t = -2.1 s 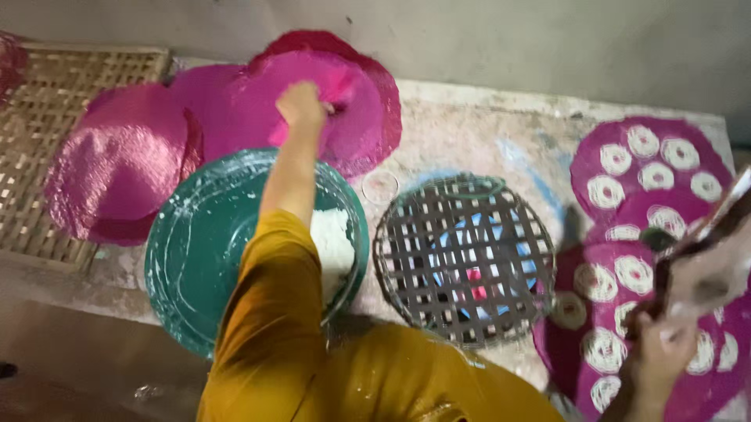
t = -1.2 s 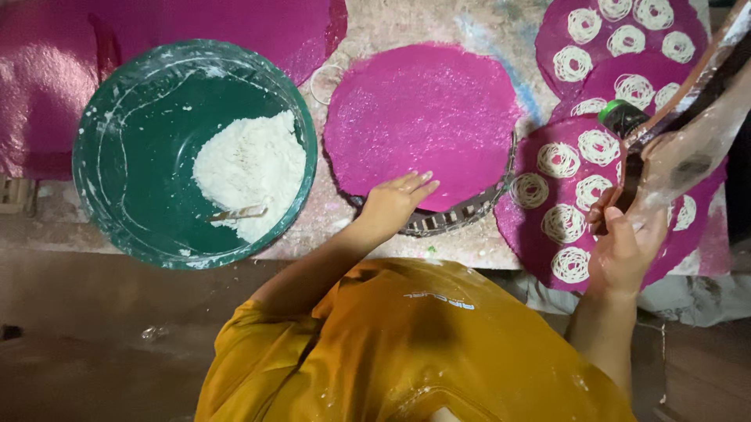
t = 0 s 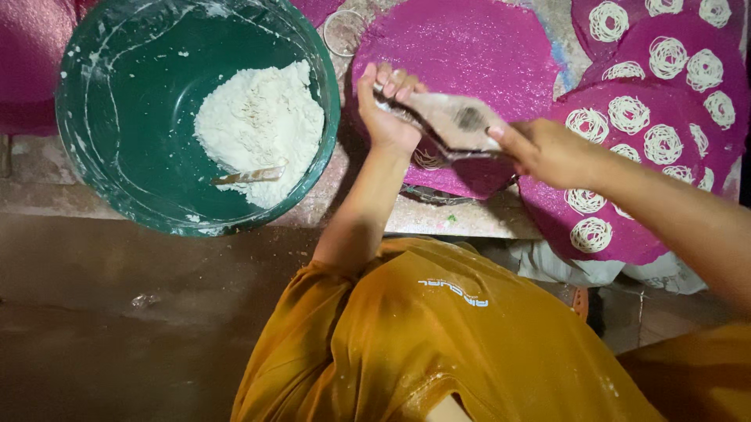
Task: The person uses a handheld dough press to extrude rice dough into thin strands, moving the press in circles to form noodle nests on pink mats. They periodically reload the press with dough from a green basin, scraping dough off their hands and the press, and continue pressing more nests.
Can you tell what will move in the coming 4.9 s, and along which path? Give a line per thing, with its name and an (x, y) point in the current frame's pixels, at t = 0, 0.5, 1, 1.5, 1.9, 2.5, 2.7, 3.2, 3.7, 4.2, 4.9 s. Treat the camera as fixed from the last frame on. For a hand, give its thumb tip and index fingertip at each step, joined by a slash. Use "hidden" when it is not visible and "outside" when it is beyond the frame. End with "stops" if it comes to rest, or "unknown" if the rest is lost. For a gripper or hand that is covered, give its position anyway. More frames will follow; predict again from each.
wooden dough press: (458, 123) (470, 110) (480, 93) (430, 217) (314, 272) (219, 138) (173, 132) (180, 133) (170, 115) (76, 137) (138, 132)
flat wooden spatula: (248, 177) (248, 177) (248, 177) (248, 177) (248, 177) (248, 177) (248, 177) (248, 177) (224, 161) (200, 145) (240, 118)
white noodle nest: (429, 156) (429, 156) (429, 156) (429, 156) (429, 156) (429, 156) (425, 147) (457, 149) (179, 123) hidden hidden
left hand: (366, 64)/(378, 84) (377, 47)/(387, 72) (410, 90)/(436, 94) (477, 240)/(496, 219) (238, 351)/(268, 329) (213, 176)/(228, 165) (197, 183)/(214, 173) (218, 170)/(221, 166) (188, 111)/(159, 87) (100, 129)/(52, 116) (148, 129)/(100, 103)
right hand: (488, 130)/(510, 164) (505, 115)/(519, 142) (519, 106)/(529, 132) (520, 239)/(537, 162) (435, 257)/(427, 225) (378, 120)/(363, 59) (408, 172)/(421, 112) (456, 160)/(461, 143) (217, 141)/(164, 130) (214, 144)/(212, 135) (257, 113)/(236, 101)

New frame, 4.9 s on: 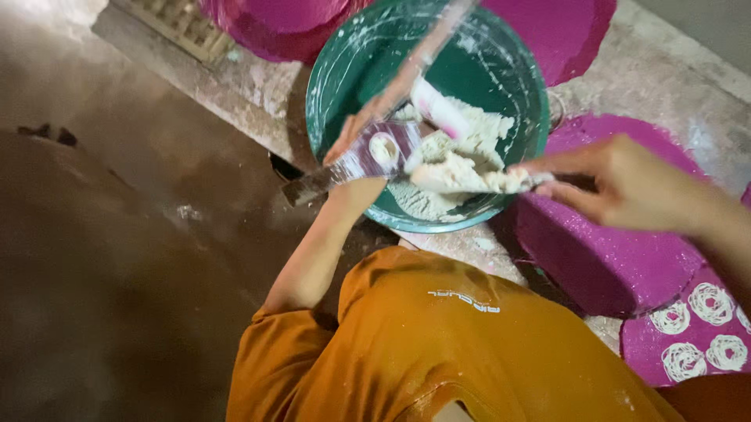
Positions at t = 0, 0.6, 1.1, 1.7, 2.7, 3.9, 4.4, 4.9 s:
wooden dough press: (390, 138) (392, 153) (390, 125) (386, 93) (568, 298) (646, 279) (640, 272) (652, 266)
flat wooden spatula: (493, 179) (459, 145) (467, 136) (444, 125) (388, 159) stops
left hand: (396, 139)/(383, 105) (414, 155)/(409, 119) (409, 145)/(397, 108) (401, 117)/(381, 74) (533, 312)/(556, 277) (564, 187)/(582, 179) (572, 164)/(589, 172) (578, 163)/(599, 173)
right hand: (538, 196)/(515, 172) (572, 167)/(560, 158) (524, 165)/(496, 142) (470, 154)/(455, 122) (632, 349)/(657, 332) (689, 334)/(632, 344) (667, 319)/(634, 345) (684, 313)/(647, 336)

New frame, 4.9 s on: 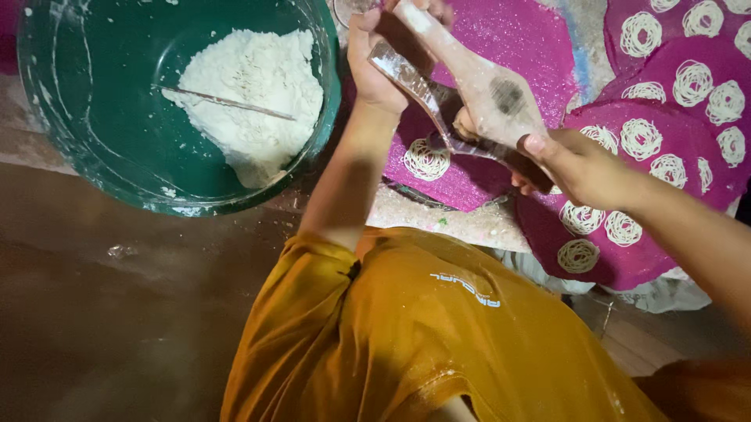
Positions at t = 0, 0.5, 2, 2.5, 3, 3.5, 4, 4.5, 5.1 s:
wooden dough press: (487, 105) (498, 92) (557, 131) (568, 118) (590, 112) (583, 88) (583, 79) (599, 66) (574, 26)
left hand: (369, 20)/(395, 21) (405, 131)/(411, 101) (461, 39)/(486, 53) (476, 110)/(475, 104) outside/(524, 25) outside/(511, 15) outside (512, 55)/(511, 60) outside
right hand: (528, 141)/(520, 178) (536, 133)/(517, 149) (591, 164)/(584, 189) (596, 159)/(582, 179) (618, 139)/(607, 185) (615, 116)/(609, 153) (615, 109)/(608, 140) (624, 103)/(613, 128) (610, 48)/(600, 87)

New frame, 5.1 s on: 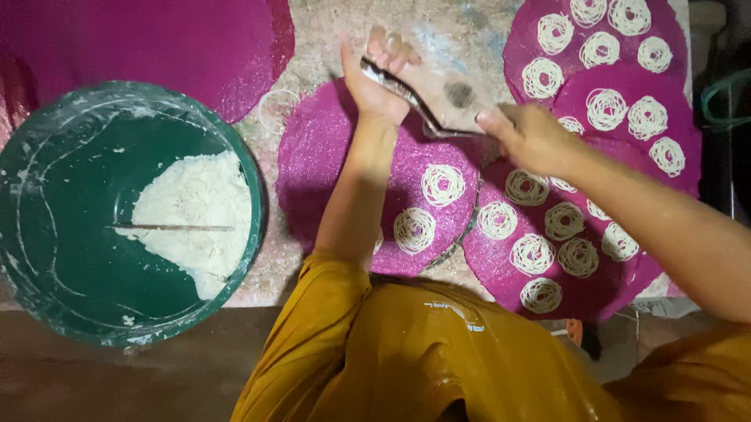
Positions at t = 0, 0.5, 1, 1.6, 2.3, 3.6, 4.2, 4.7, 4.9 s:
wooden dough press: (449, 100) (453, 99) (466, 78) (402, 99) (111, 370) (3, 232) (5, 235) (18, 235) (18, 240)
flat wooden spatula: (173, 227) (173, 227) (173, 227) (173, 227) (173, 227) (173, 227) (142, 211) (144, 238) (179, 238)
left hand: (343, 34)/(375, 59) (353, 37)/(379, 59) (406, 45)/(439, 71) (403, 131)/(400, 98) (38, 406)/(74, 374) (43, 253)/(16, 241) (45, 253)/(20, 241) (56, 248)/(25, 239) (56, 250)/(19, 243)
right hand: (484, 114)/(498, 142) (485, 110)/(502, 142) (503, 95)/(508, 111) (451, 151)/(463, 123) (244, 320)/(260, 285) (150, 174)/(131, 137) (172, 219)/(186, 200) (184, 205)/(182, 207) (212, 220)/(212, 215)

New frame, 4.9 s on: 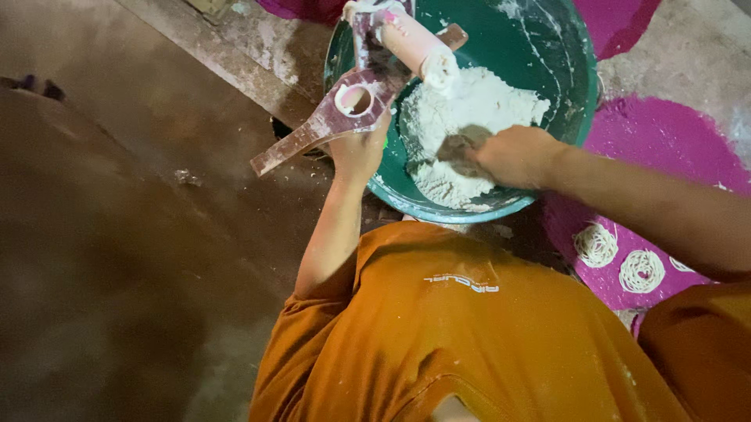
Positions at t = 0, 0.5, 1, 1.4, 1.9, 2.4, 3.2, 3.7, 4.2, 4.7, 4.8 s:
wooden dough press: (373, 73) (382, 77) (440, 117) (424, 105) (401, 64) (390, 37) (439, 92) (430, 113) (407, 62) (385, 37) (387, 39)
flat wooden spatula: (452, 159) (511, 194) (492, 165) (466, 127) (447, 119) (442, 120) (452, 126) (460, 130) (480, 102) (519, 68) (518, 68)
left hand: (387, 103)/(371, 76) (397, 99)/(380, 70) (454, 149)/(456, 105) (430, 127)/(436, 76) (414, 81)/(389, 30) (402, 64)/(392, 23) (444, 114)/(450, 67) (431, 133)/(436, 90) (413, 93)/(399, 45) (369, 103)/(384, 72) (373, 103)/(386, 77)
right hand: (484, 164)/(474, 157) (567, 210)/(537, 191) (491, 159)/(492, 142) (521, 145)/(501, 123) (470, 151)/(441, 100) (470, 138)/(454, 104) (496, 126)/(486, 118) (512, 146)/(506, 130) (490, 122)/(487, 94) (544, 99)/(538, 70) (540, 98)/(532, 70)

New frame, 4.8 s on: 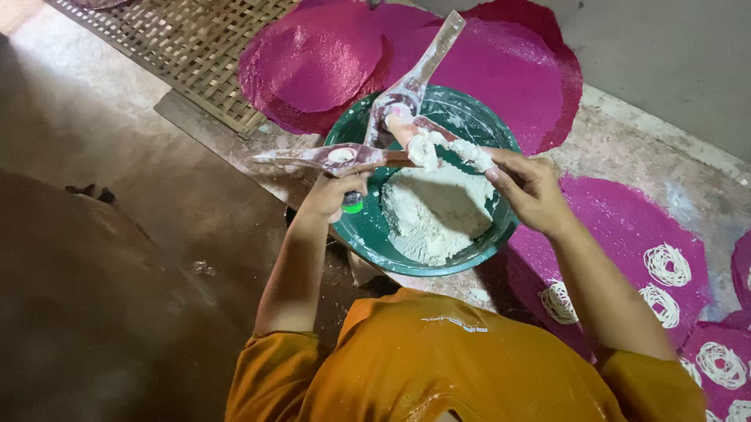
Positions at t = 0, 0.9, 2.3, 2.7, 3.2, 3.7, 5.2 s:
wooden dough press: (373, 141) (505, 238) outside (666, 406) (638, 392) (625, 361) (656, 393)
round pink mat: (608, 270) (608, 270) (554, 290) (585, 319) (600, 325) stops
flat wooden spatula: (460, 148) (412, 251) stops
left hand: (364, 187)/(374, 167) (463, 286)/(481, 268) (476, 240)/(480, 213) (521, 329)/(519, 276) (559, 262)/(589, 259) (547, 232)/(565, 244) (583, 242)/(633, 273)
right hand: (491, 172)/(481, 153) (597, 219)/(521, 170) outside outside outside (666, 413)/outside outside

